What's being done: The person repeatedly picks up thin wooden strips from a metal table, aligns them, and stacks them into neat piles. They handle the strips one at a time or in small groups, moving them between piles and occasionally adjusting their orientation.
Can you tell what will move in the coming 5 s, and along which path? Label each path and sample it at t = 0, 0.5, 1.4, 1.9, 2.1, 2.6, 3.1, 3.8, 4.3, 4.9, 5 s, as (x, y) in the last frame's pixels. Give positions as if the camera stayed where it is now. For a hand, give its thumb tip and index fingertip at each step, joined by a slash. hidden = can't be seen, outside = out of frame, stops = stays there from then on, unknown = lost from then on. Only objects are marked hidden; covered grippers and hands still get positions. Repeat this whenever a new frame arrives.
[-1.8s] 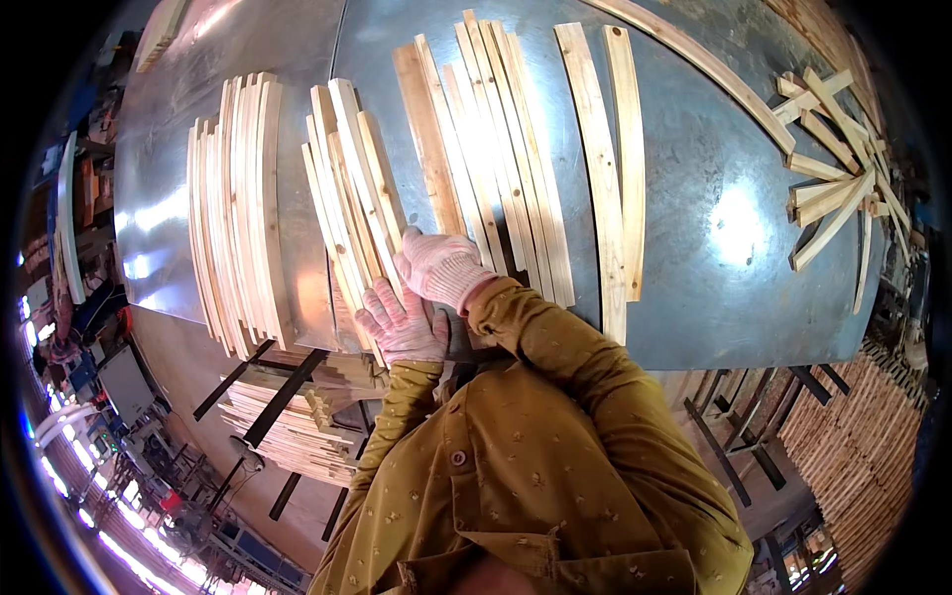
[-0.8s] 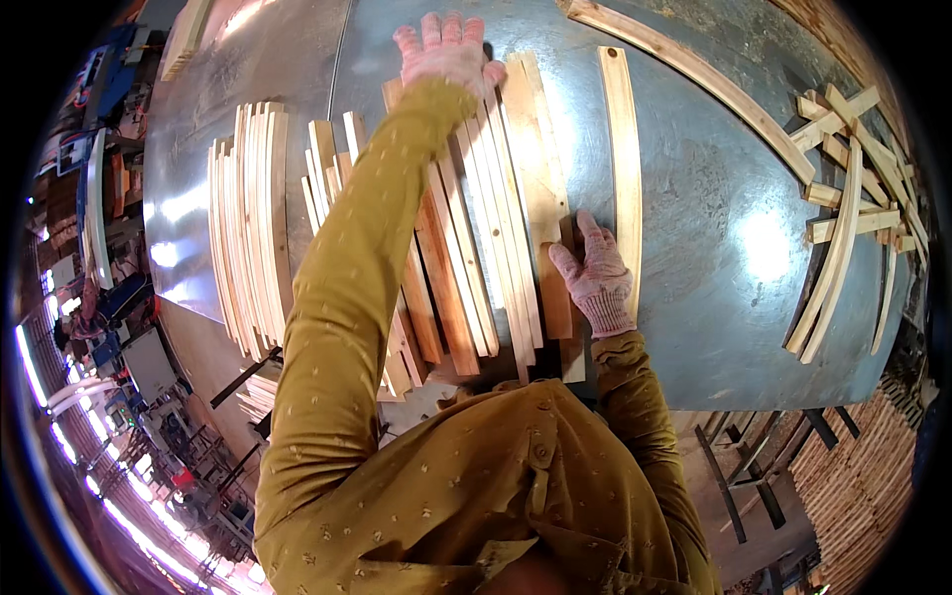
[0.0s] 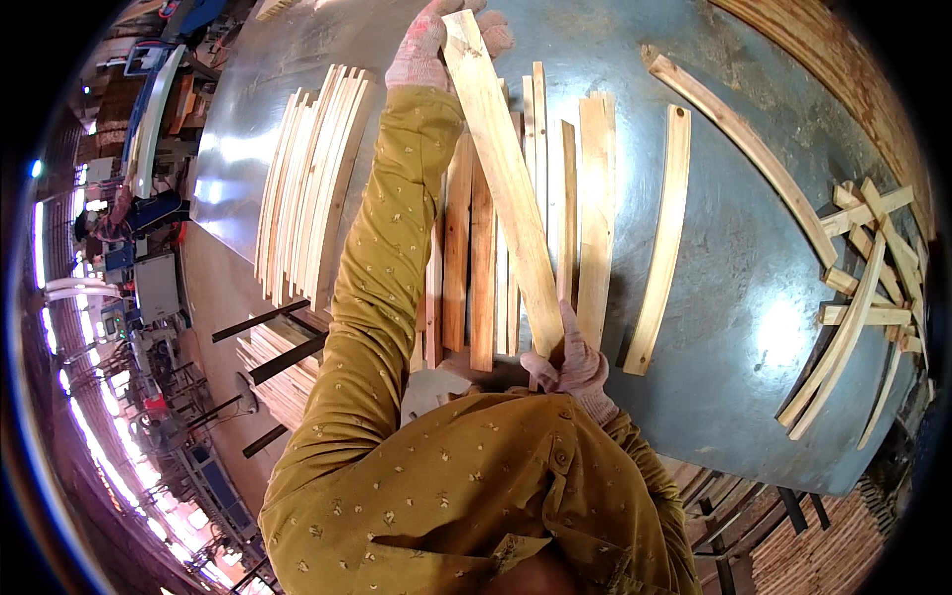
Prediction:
curved yellowish wooden strip: (668, 238) (668, 238) (668, 238) (668, 238) (668, 238) (668, 238) (678, 221) (623, 224) (578, 232) hidden hidden
wide pale wooden strip: (507, 178) (539, 174) (461, 226) (424, 230) hidden hidden hidden hidden hidden hidden hidden
thin pale wooden strip: hidden hidden (623, 205) (471, 246) (433, 223) (460, 262) hidden hidden hidden hidden hidden
reddish wooden strip: (482, 253) (482, 253) (482, 253) (482, 253) (482, 253) (482, 253) (482, 253) (482, 253) (482, 253) (472, 222) (473, 225)
bundle of pale wooden strips: (538, 208) (538, 208) (538, 208) (538, 208) (538, 208) (538, 208) (538, 208) (539, 231) (509, 231) (601, 227) (606, 228)
stack of thin wooden strips: (443, 268) (443, 268) (401, 231) (378, 244) (388, 220) (417, 260) (416, 237) stops
left hand: (433, 17)/(462, 3) (503, 67)/(508, 55) (483, 306)/(433, 256) (427, 302)/(408, 268) (414, 300)/(382, 273) (407, 289)/(398, 276) (532, 320)/(503, 261) (557, 279)/(511, 225) (524, 292)/(478, 246) (514, 263)/(480, 230) (493, 259)/(463, 226)
right hand: (532, 354)/(563, 304) (550, 356)/(588, 308) (612, 244)/(656, 207) (475, 187)/(433, 188) (437, 223)/(418, 194) (440, 278)/(465, 249) (639, 316)/(680, 300) (639, 323)/(669, 290) (584, 349)/(634, 303) (555, 302)/(615, 262) (568, 299)/(632, 262)

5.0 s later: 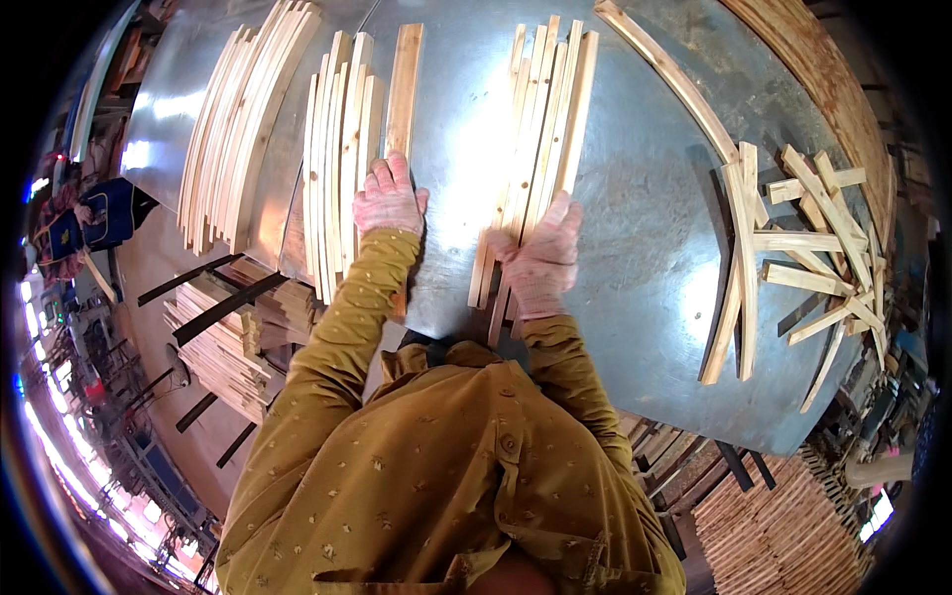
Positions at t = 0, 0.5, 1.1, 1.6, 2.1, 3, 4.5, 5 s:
reddish wooden strip: (400, 149) (386, 168) (386, 168) (386, 168) (386, 168) (386, 168) hidden hidden
bundle of pale wooden strips: (541, 156) (532, 149) (517, 106) (554, 123) (233, 142) (215, 146) hidden hidden
stack of thin wooden strips: (338, 164) (338, 164) (338, 164) (338, 164) (338, 164) (338, 164) (151, 367) (204, 330)
left hand: (419, 189)/(391, 154) (530, 195)/(467, 154) (537, 94)/(496, 56) (536, 106)/(523, 57) (230, 147)/(238, 117) (202, 189)/(195, 178) (174, 380)/(169, 368) (208, 331)/(213, 341)
right hand: (497, 230)/(568, 193) (540, 222)/(545, 211) (534, 116)/(578, 79) (565, 135)/(585, 95) (247, 192)/(277, 116) (229, 203)/(230, 184) (175, 367)/(165, 338) (211, 329)/(214, 311)

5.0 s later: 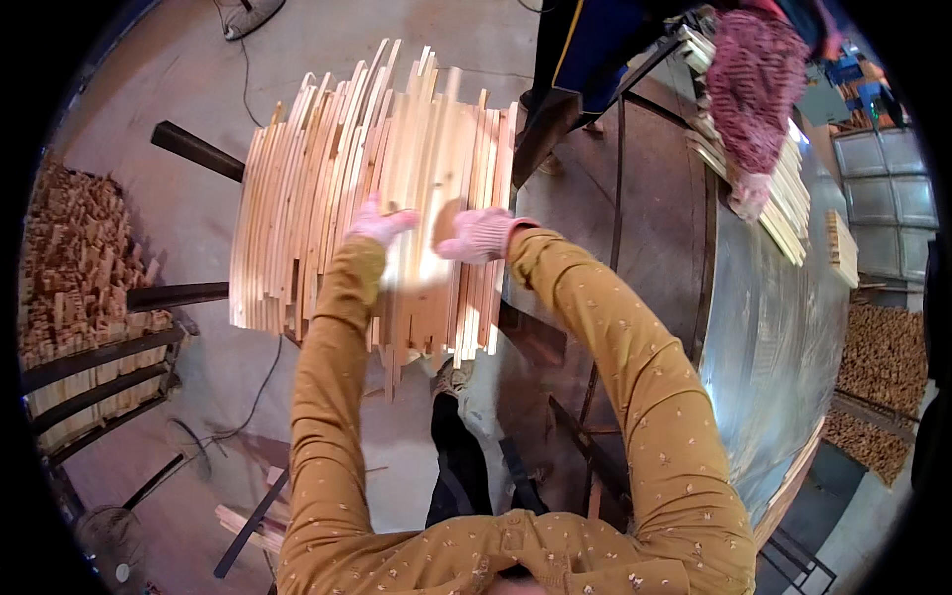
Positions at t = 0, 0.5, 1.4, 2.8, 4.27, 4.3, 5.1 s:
stack of thin wooden strips: (427, 216) (441, 230) (444, 240) (440, 245) (429, 269) stops
long pale wooden strip: hidden hidden hidden hidden (459, 300) (462, 307) (734, 296)
short tan wooden strip: hidden hidden hidden hidden (493, 295) (496, 304) (477, 388)
left hand: (419, 218)/(373, 197) (474, 219)/(431, 201) (466, 251)/(427, 208) (485, 315)/(450, 294) (408, 382)/(448, 385) (401, 375)/(448, 383) (505, 377)/(512, 325)
right hand: (451, 262)/(474, 249) (562, 287)/(566, 275) (510, 447)/(514, 435) (489, 393)/(490, 385) (495, 329)/(465, 315) (496, 329)/(467, 316) (491, 452)/(499, 416)

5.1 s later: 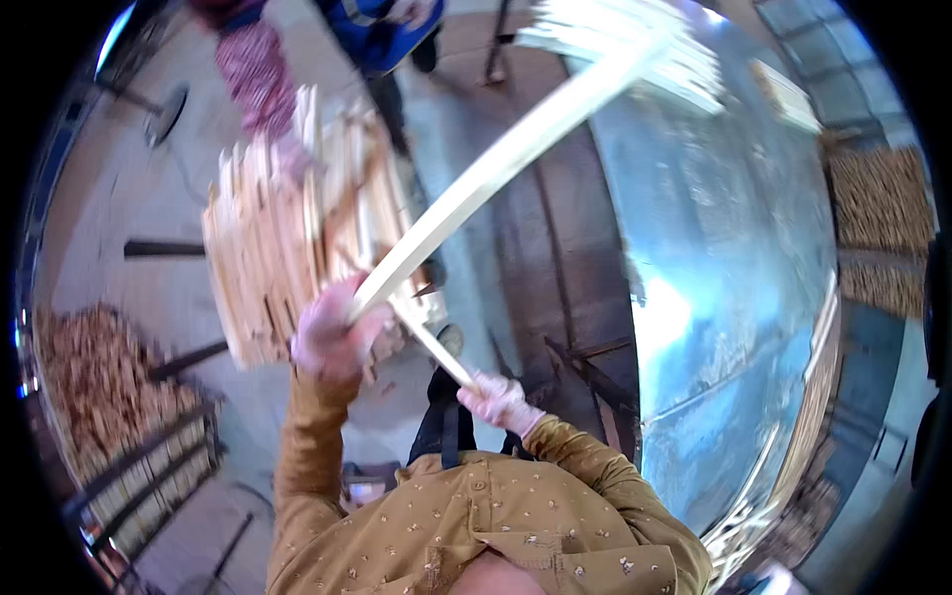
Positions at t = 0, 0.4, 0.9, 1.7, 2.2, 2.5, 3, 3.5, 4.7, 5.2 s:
long pale wooden strip: (498, 164) (647, 93) (661, 98) (661, 98) hidden hidden hidden hidden hidden hidden
short tan wooden strip: (431, 342) (495, 386) (661, 230) (653, 242) (659, 232) (659, 222) (663, 105) hidden hidden hidden
bent narrow wooden strip: hidden hidden hidden hidden hidden hidden hidden hidden (766, 488) (724, 473)
left hand: (383, 310)/(370, 269) (580, 85)/(547, 56) (611, 192)/(604, 191) (651, 312)/(640, 281) (626, 252)/(625, 260) (624, 267)/(613, 256) (557, 88)/(538, 72) (665, 426)/(667, 416) (721, 481)/(727, 459) (717, 476)/(710, 466)
right hand: (464, 396)/(462, 362) (509, 423)/(515, 395) (636, 315)/(660, 292) (627, 341)/(607, 334) (623, 406)/(614, 394) (641, 394)/(627, 383) (608, 367)/(594, 349) (671, 488)/(683, 482) (734, 505)/(731, 502) (726, 517)/(718, 518)

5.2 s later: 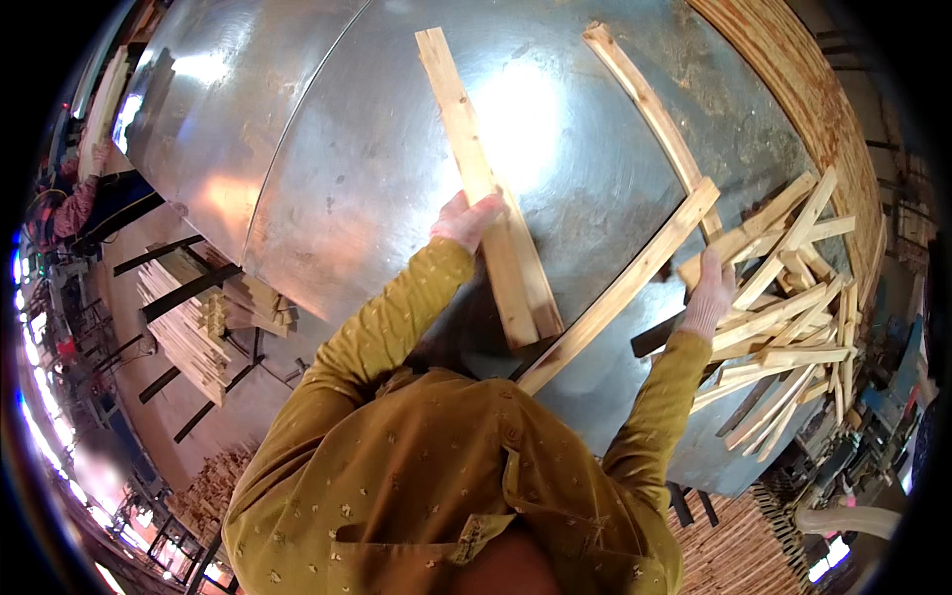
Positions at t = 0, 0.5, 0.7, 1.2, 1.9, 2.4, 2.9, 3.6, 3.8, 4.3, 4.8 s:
bent narrow wooden strip: (476, 186) (425, 204) (427, 214) (408, 212) (325, 202) stops
light wooden strip: (506, 208) (497, 199) (495, 198) (489, 213) (480, 229) (522, 224) (508, 196) (449, 192) (453, 180) (442, 225) (442, 225)
knotty wooden strip: (625, 286) (625, 286) (625, 286) (625, 286) (632, 278) (541, 228) (519, 201) (461, 198) (465, 188) (455, 231) (455, 231)
long bowed wooden strip: (662, 126) (662, 126) (662, 126) (662, 126) (662, 126) (662, 126) (525, 202) (469, 202) (470, 191) (471, 230) (471, 230)
slightly curved wooden strip: hidden hidden hidden hidden hidden hidden hidden hidden (766, 333) (759, 328) (578, 224)
flat pale wooden strip: hidden hidden hidden hidden hidden hidden hidden hidden (778, 362) (768, 343) (686, 308)
left hand: (495, 198)/(496, 190) (414, 178)/(422, 165) (416, 177)/(420, 169) (397, 190)/(449, 190) (491, 284)/(493, 272) (529, 310)/(521, 294) (516, 284)/(510, 259) (448, 296)/(403, 244) (429, 310)/(390, 252) (718, 340)/(717, 304) (519, 335)/(487, 311)
right hand: (712, 247)/(719, 254) (525, 237)/(567, 188) (517, 283)/(541, 249) (396, 338)/(417, 281) (549, 314)/(611, 316) (658, 220)/(704, 202) (705, 226)/(740, 237) (517, 275)/(518, 266) (763, 343)/(786, 382) (739, 337)/(775, 363) (643, 374)/(693, 349)

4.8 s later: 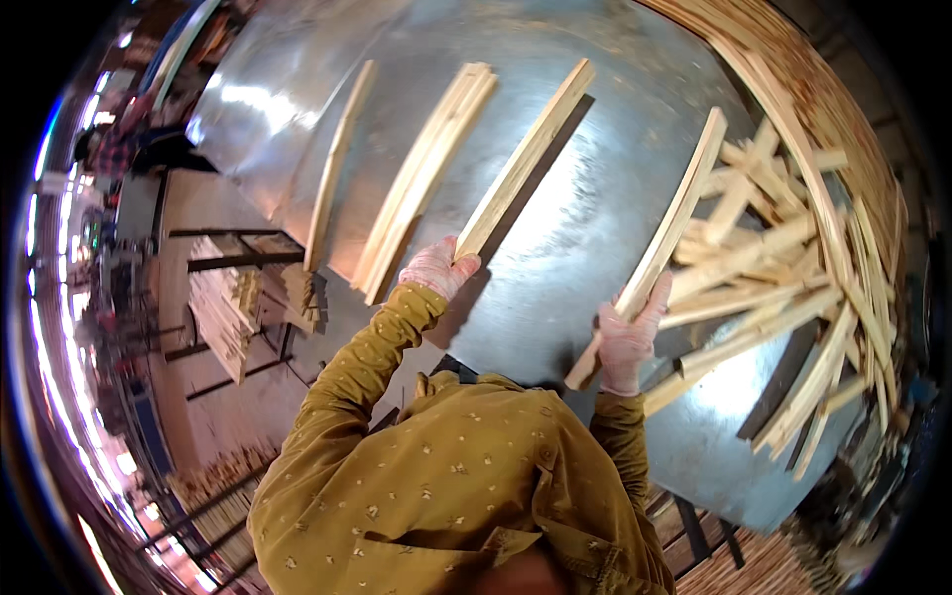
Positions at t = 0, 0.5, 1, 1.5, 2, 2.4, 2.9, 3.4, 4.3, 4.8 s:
bent narrow wooden strip: (333, 164) (350, 141) (334, 158) stops
slightly curved wooden strip: (521, 161) (366, 147) (351, 169) stops
flat pale wooden strip: (659, 250) (554, 235) (551, 164) (535, 138) (449, 176) (444, 191) stops
knotty wooden strip: hidden (643, 265) (643, 265) (652, 254) (573, 191) (512, 196) (496, 203) (483, 201) (460, 189) (451, 189)
straight tan wooden strip: hidden hidden hidden hidden (766, 232) (766, 232) (647, 191) (672, 204) (677, 136) (653, 147)
long curved pale wooden strip: (803, 156) (803, 156) (803, 156) (803, 156) (803, 156) (803, 156) (803, 156) (766, 126) (695, 82) (664, 112)
left hand: (474, 264)/(452, 249) (346, 229)/(321, 200) (457, 246)/(480, 220) (515, 195)/(530, 185) (436, 202)/(399, 148) (470, 240)/(481, 231) (449, 229)/(489, 244) (446, 269)/(436, 248) (437, 283)/(396, 231) (465, 254)/(431, 206)
right hand: (609, 310)/(664, 278) (472, 316)/(502, 274) (472, 254)/(522, 220) (590, 312)/(643, 294) (538, 244)/(566, 213) (508, 216)/(495, 214) (630, 208)/(637, 164) (685, 113)/(727, 88) (712, 170)/(739, 149) (622, 182)/(637, 173)

